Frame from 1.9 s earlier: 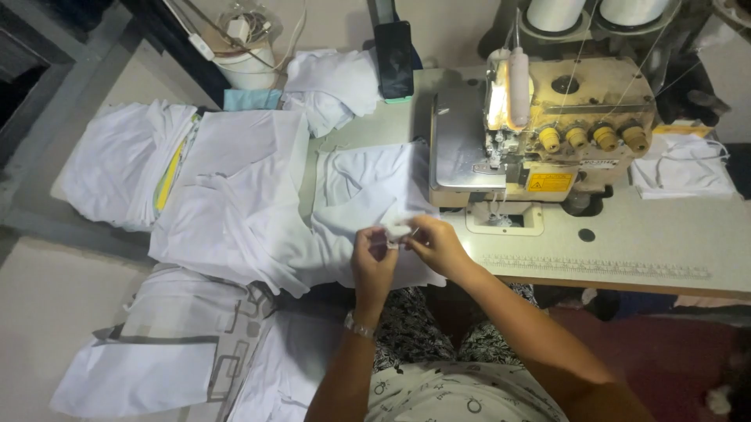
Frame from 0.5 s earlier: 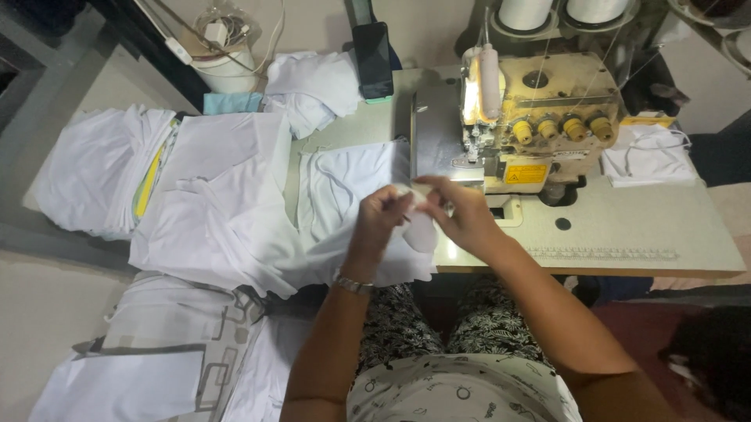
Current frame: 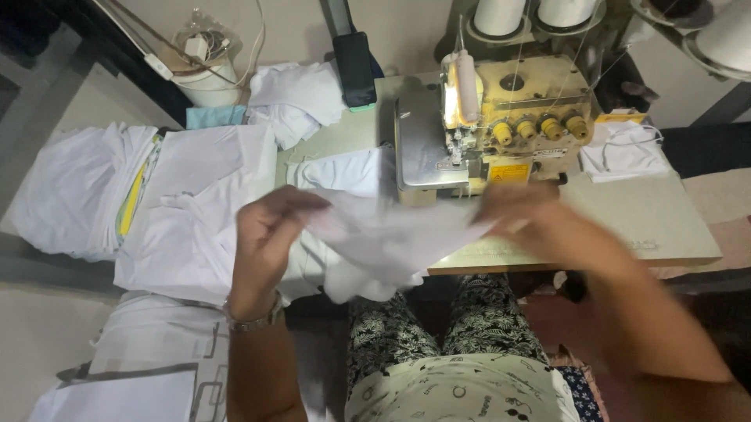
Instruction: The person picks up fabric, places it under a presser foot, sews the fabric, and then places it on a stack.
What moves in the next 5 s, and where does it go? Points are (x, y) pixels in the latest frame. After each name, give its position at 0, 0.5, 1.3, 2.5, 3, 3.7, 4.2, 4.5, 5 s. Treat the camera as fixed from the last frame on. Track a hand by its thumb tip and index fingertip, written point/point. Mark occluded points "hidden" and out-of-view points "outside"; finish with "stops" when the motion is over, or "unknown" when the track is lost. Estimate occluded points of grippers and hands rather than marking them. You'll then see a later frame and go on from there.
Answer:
white fabric piece: (387, 244) (422, 192) (415, 199) (426, 196) (419, 183) (409, 192) (368, 195) (366, 190) (372, 188)
left hand: (307, 212)/(330, 202) (263, 100)/(283, 80) (413, 133)/(412, 128) (465, 176)/(451, 139) (401, 191)/(396, 183) (364, 226)/(355, 205) (293, 175)/(303, 173) (295, 148)/(308, 135) (286, 194)/(297, 148)
right hand: (484, 233)/(470, 224) (576, 144)/(600, 124) (454, 199)/(465, 158) (468, 191)/(490, 156) (459, 195)/(481, 180) (464, 191)/(460, 196) (452, 197)/(452, 206) (451, 210)/(450, 214) (448, 223)/(442, 221)

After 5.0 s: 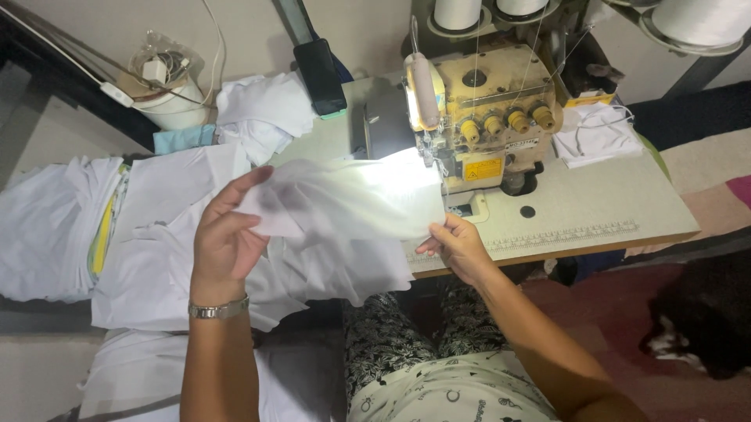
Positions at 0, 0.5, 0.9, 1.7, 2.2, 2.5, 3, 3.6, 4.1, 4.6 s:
white fabric piece: (346, 202) (354, 201) (361, 197) (369, 199) stops
left hand: (257, 220)/(262, 171) (285, 192)/(270, 187) (300, 181)/(285, 181) (302, 194)/(307, 188) (307, 194)/(318, 190) (307, 196)/(322, 190) (325, 193)/(328, 184) (320, 218)/(320, 193) (322, 237)/(312, 207) (324, 227)/(316, 213)
right hand: (428, 227)/(423, 225) (425, 231)/(418, 229) (426, 227)/(420, 226) (427, 218)/(425, 221) (426, 215)/(425, 220) stops

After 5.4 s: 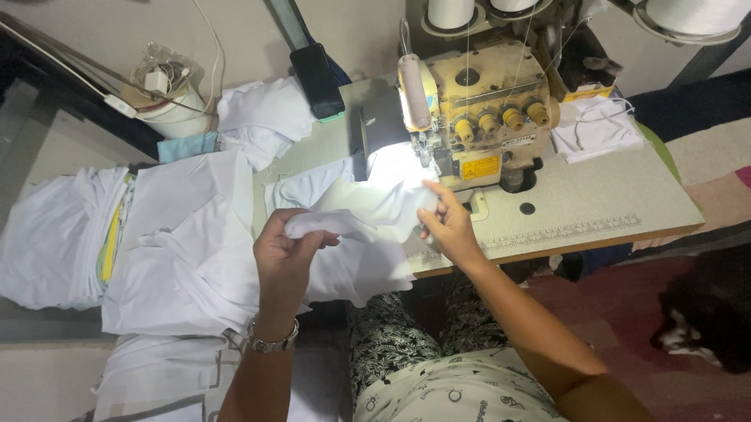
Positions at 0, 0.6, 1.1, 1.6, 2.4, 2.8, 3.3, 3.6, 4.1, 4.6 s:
left hand: (324, 231)/(316, 220) (304, 210)/(298, 211) (300, 208)/(295, 212) (298, 198)/(291, 198) (298, 185)/(294, 189) (298, 178)/(298, 182) (306, 187)/(310, 177) (304, 186)/(311, 173) (305, 188)/(313, 173) (311, 192)/(320, 179)
right hand: (421, 213)/(425, 182) (430, 213)/(438, 189) (431, 217)/(438, 198) (429, 220)/(428, 225) (429, 215)/(427, 221) (429, 213)/(428, 220) (427, 212)/(426, 218) (428, 212)/(428, 216) (427, 211)/(428, 213) (428, 206)/(427, 206)

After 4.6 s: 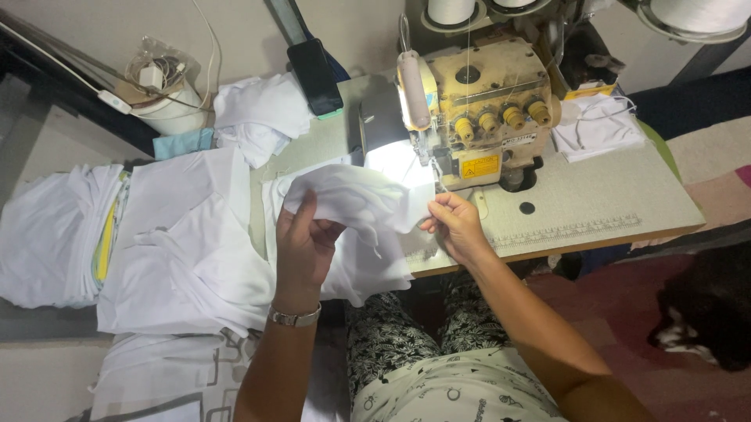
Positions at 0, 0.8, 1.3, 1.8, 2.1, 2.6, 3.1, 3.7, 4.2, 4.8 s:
white fabric piece: (364, 193) (359, 199) (347, 196) (346, 206) (346, 227) (398, 279) (439, 243) (412, 300) (272, 399) (197, 286)
left hand: (311, 190)/(319, 177) (313, 203)/(314, 190) (313, 216)/(294, 200) (306, 243)/(285, 229) (301, 284)/(288, 282) (410, 337)/(401, 325) (454, 303)/(453, 292) (406, 281)/(390, 292) outside (239, 198)/(225, 185)
right hand: (428, 203)/(428, 204) (418, 202)/(417, 187) (402, 199)/(401, 172) (402, 195)/(398, 171) (393, 213)/(392, 181) (413, 202)/(404, 194) (448, 164)/(441, 159) (448, 269)/(446, 253) (432, 328)/(441, 329) (275, 277)/(271, 267)

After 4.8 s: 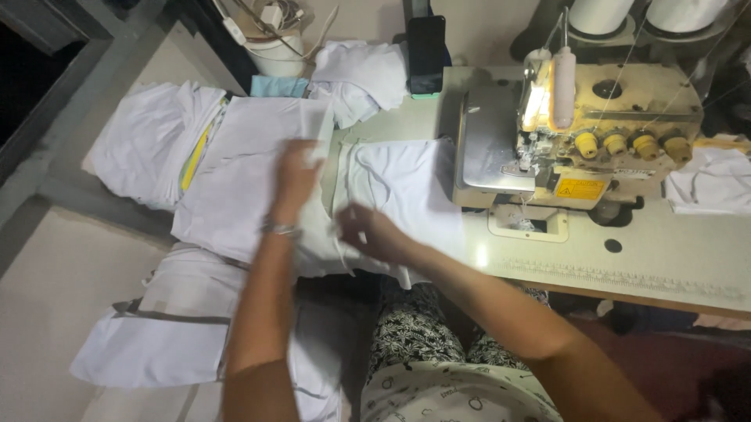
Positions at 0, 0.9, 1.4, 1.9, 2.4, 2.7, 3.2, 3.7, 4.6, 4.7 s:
white fabric piece: (293, 229) (265, 210) stops
white fabric piece: (401, 202) (401, 202) (401, 202) (421, 231) (448, 236) (450, 230) (459, 248) (516, 240) (463, 230) (452, 218)
left hand: (324, 158)/(314, 142) (404, 154)/(402, 154) (393, 249)/(371, 246) (436, 213)/(409, 188) (461, 203)/(434, 173) (446, 193)/(430, 167) (465, 209)/(452, 184) (407, 205)/(401, 208) (509, 134)/(503, 157) (487, 134)/(481, 156)
right hand: (339, 242)/(337, 232) (451, 293)/(441, 290) (427, 247)/(419, 241) (444, 204)/(438, 202) (460, 223)/(469, 207) (477, 213)/(490, 225) (481, 216)/(490, 207) (654, 219)/(655, 210) (487, 251)/(475, 239) (473, 237)/(471, 231)

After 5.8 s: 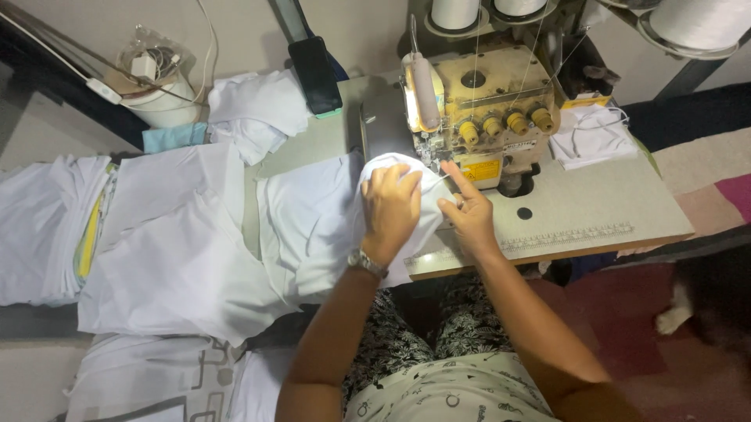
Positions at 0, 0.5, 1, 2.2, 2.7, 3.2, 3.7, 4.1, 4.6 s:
white fabric piece: (399, 211) (395, 201) (394, 199) (345, 201) (324, 204) (338, 199) (342, 196) (351, 204) (359, 196)
left hand: (419, 184)/(423, 178) (432, 186)/(414, 155) (396, 168)/(395, 152) (231, 223)/(237, 223) (242, 177)/(237, 155) (246, 206)/(247, 169) (272, 176)/(257, 182) (282, 184)/(274, 187) (275, 183)/(283, 182)
right hand: (439, 204)/(453, 164) (443, 199)/(459, 165) (432, 205)/(450, 173) (421, 203)/(429, 215) (421, 220)/(427, 222) (420, 228)/(421, 231) (419, 227)/(419, 228) (421, 220)/(416, 222) (418, 214)/(415, 217)

